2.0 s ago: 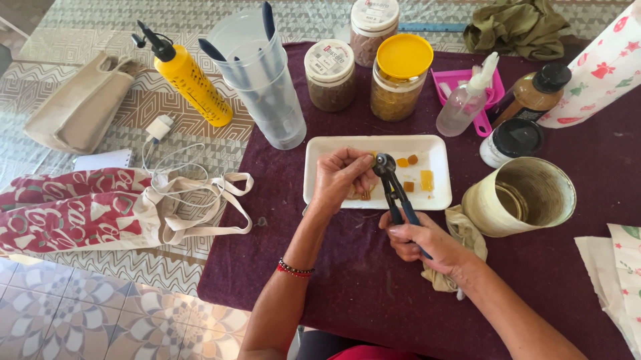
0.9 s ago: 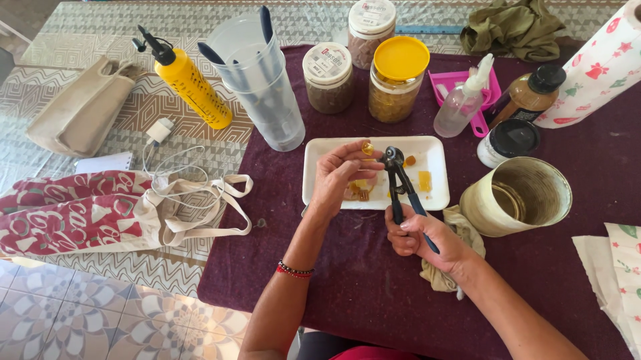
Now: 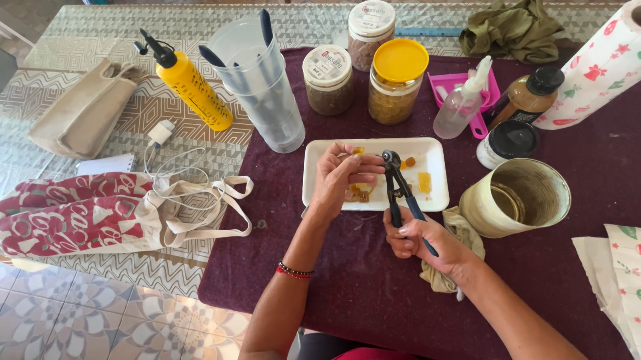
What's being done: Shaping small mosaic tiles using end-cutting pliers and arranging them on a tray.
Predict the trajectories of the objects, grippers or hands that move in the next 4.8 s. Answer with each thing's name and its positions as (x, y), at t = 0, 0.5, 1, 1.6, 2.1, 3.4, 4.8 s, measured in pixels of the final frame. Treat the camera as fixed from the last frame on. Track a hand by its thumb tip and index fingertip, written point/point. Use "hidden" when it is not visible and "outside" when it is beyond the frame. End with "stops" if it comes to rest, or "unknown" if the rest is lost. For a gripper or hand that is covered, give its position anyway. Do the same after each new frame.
black tile nipper pliers: (401, 192) (399, 191) (393, 183) (349, 173) (364, 231) (363, 238) (363, 238)
small yellow mosaic tile: (358, 152) (368, 155) (306, 132) hidden hidden (353, 146) (353, 145)
left hand: (358, 155)/(354, 151) (362, 156)/(361, 153) (306, 134)/(308, 129) (310, 133)/(317, 134) (308, 132)/(317, 139) (355, 153)/(356, 143) (360, 150)/(362, 148)
right hand: (399, 233)/(382, 221) (399, 233)/(382, 221) (384, 220)/(402, 177) (349, 203)/(367, 162) (372, 266)/(377, 216) (401, 128)/(400, 134) (398, 128)/(390, 125)

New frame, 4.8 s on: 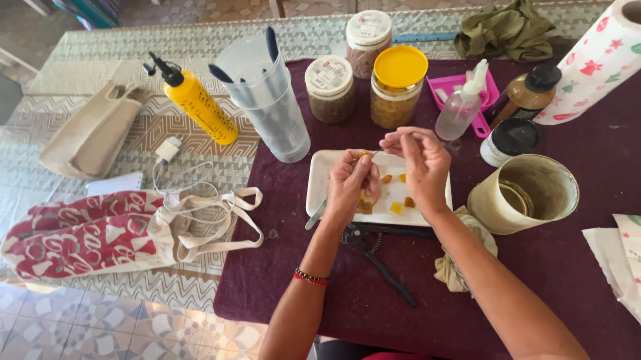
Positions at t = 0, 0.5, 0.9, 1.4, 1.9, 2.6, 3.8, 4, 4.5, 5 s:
small yellow mosaic tile: (360, 153) (370, 154) stops
thin looped metal wire: (426, 139) (422, 139) (421, 143) (416, 157) (432, 165) (428, 168) stops
left hand: (366, 157)/(368, 155) (369, 157)/(373, 155) (370, 157)/(378, 157) (373, 158)/(381, 151) (376, 160)/(383, 154) (373, 161)/(379, 153) stops
right hand: (404, 135)/(396, 132) (393, 144)/(393, 137) (384, 152)/(383, 148) (381, 151)/(386, 150) (383, 151)/(389, 155) stops

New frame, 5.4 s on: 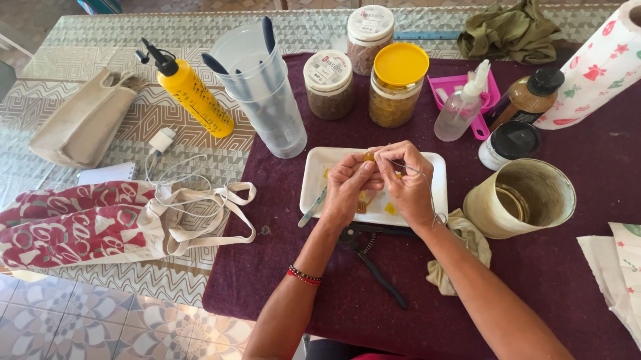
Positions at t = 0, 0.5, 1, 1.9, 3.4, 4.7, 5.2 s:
thin looped metal wire: (423, 176) (420, 180) (420, 182) (415, 187) (421, 182) (431, 172) (425, 174)
left hand: (370, 163)/(374, 158) (369, 162)/(373, 157) (370, 162)/(376, 157) (368, 161)/(373, 158) (364, 165)/(372, 161) (373, 167)/(379, 159) (360, 157)/(362, 167)
right hand: (377, 153)/(384, 158) (373, 156)/(379, 161) (375, 153)/(381, 160) (375, 159)/(381, 165) (373, 168)/(380, 167) (377, 172)/(386, 167) (387, 145)/(369, 149)

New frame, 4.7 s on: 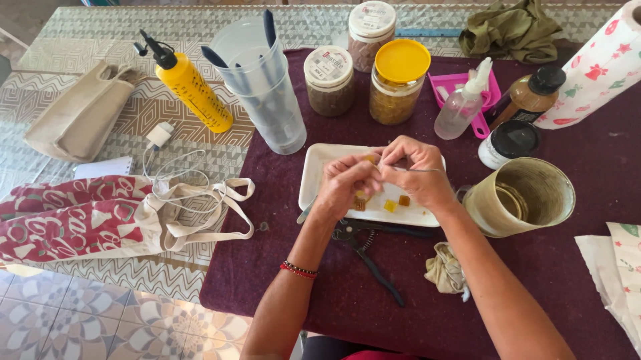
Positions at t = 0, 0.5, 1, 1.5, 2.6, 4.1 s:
black tile nipper pliers: (368, 242) (368, 242) (368, 242) (368, 242) (368, 242) (384, 249)
small yellow mosaic tile: (370, 158) (361, 157) (352, 155) (362, 153) (368, 153) (350, 146)
thin looped metal wire: (431, 170) (425, 172) (423, 174) (430, 170) (444, 141) (397, 145)
left hand: (373, 164)/(379, 156) (360, 154)/(362, 164) (348, 148)/(363, 158) (366, 160)/(373, 142) (366, 159)/(377, 144) (347, 150)/(351, 146)
right hand: (377, 169)/(386, 165) (387, 142)/(370, 146) (382, 146)/(372, 150) (413, 129)/(389, 118) (403, 133)/(410, 127) (407, 275)/(407, 241)

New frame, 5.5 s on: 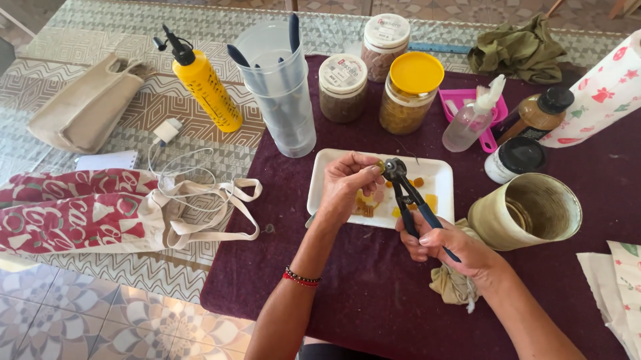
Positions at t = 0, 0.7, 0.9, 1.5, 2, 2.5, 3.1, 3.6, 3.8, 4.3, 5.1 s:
black tile nipper pliers: (410, 201) (408, 201) (408, 201) (406, 201) (405, 202) (404, 202) (404, 202) (425, 193) (428, 188) (409, 224) (389, 253)
small yellow mosaic tile: (381, 165) (378, 167) (378, 168) (380, 166) (379, 165) (380, 165) (381, 166) (374, 155) (373, 152) hidden hidden
left hand: (378, 169)/(377, 161) (375, 170)/(375, 161) (374, 171)/(375, 162) (375, 169)/(376, 160) (376, 168)/(377, 160) (375, 168)/(376, 159) (378, 171)/(378, 161) (372, 160)/(373, 142) (369, 160)/(371, 142) (348, 144)/(348, 146) (388, 190)/(395, 183)
right hand: (421, 245)/(397, 229) (412, 243)/(395, 232) (417, 242)/(399, 233) (414, 245)/(390, 230) (406, 244)/(388, 232) (401, 242)/(393, 235) (407, 244)/(389, 233) (424, 236)/(402, 221) (428, 231)/(406, 216) (417, 266)/(412, 229) (428, 242)/(425, 239)

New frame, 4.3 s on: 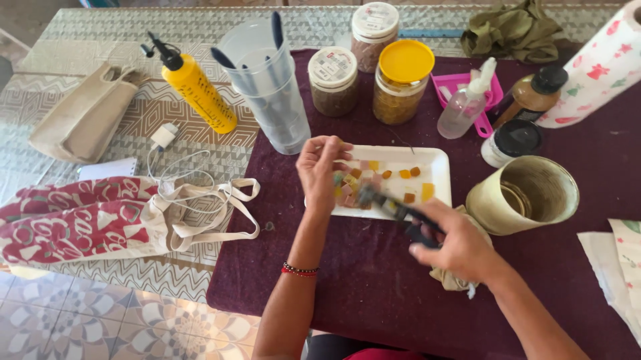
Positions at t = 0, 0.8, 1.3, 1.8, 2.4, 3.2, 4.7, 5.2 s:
black tile nipper pliers: (403, 213) (385, 243) stops
left hand: (335, 138)/(336, 140) (381, 181)/(387, 173) (382, 180)/(392, 171) (392, 185)/(404, 163) (397, 181)/(399, 180) (393, 191)/(398, 177) (355, 144)/(357, 133) (366, 160)/(355, 152)
right hand: (412, 254)/(405, 218) (422, 229)/(419, 227) (429, 200)/(423, 186) (422, 202)/(420, 191) (418, 201)/(419, 193) (414, 190)/(417, 189) (398, 184)/(391, 179) (378, 188)/(381, 182)

